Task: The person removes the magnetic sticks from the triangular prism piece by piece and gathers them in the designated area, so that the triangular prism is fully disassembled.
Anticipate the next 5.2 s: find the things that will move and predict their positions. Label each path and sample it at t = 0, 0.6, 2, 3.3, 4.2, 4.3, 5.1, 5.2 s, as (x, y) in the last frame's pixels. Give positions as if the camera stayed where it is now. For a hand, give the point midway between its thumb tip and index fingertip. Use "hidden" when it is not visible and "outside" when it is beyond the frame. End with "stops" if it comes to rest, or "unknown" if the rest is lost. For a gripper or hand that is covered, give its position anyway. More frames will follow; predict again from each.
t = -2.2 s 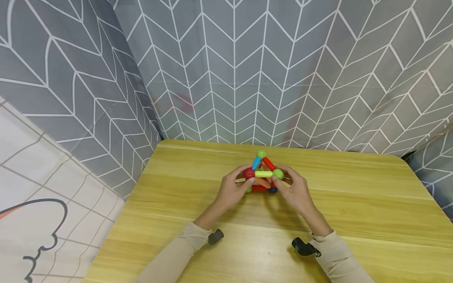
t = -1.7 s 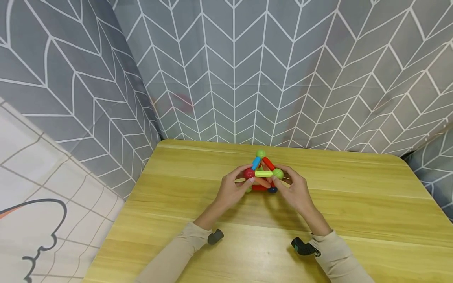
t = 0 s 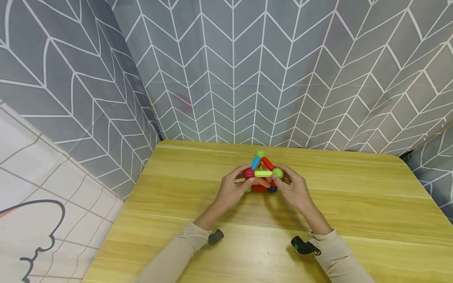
green magnetic ball: (277, 173) (278, 173) (278, 173) (280, 172) (286, 169) (289, 169) (291, 173) (291, 173)
right hand: (271, 172) (271, 172) (271, 172) (273, 171) (280, 168) (283, 167) (286, 171) (286, 172)

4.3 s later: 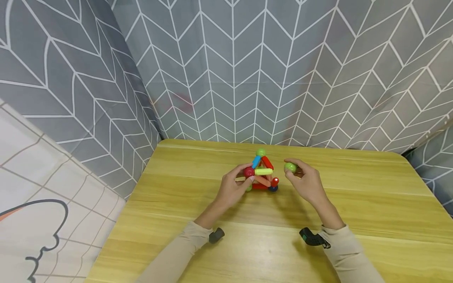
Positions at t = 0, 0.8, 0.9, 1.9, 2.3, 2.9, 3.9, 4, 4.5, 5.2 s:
green magnetic ball: (290, 167) (292, 172) (292, 172) (287, 178) (284, 179) (283, 179) (282, 180) (282, 180) (282, 180) hidden
right hand: (284, 166) (287, 170) (287, 171) (284, 177) (281, 177) (280, 178) (284, 171) (284, 169) (274, 165) (267, 168)

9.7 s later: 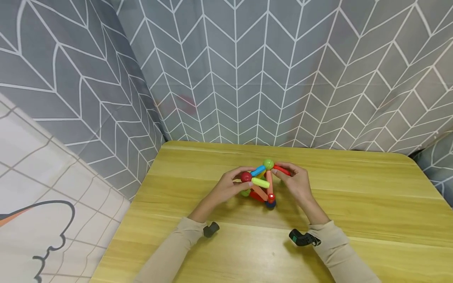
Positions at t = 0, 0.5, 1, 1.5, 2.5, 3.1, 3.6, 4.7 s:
red magnetic stick: (282, 170) (283, 170) (283, 169) (283, 170) (291, 172) (297, 173) (296, 174) (291, 188)
right hand: (272, 167) (273, 167) (273, 167) (273, 167) (281, 169) (288, 170) (292, 173) (291, 188)

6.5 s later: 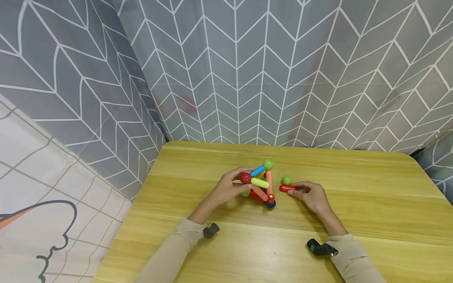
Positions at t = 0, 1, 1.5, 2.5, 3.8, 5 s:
right hand: (290, 189) (291, 186) (288, 176) (263, 182) (256, 186) (252, 186)

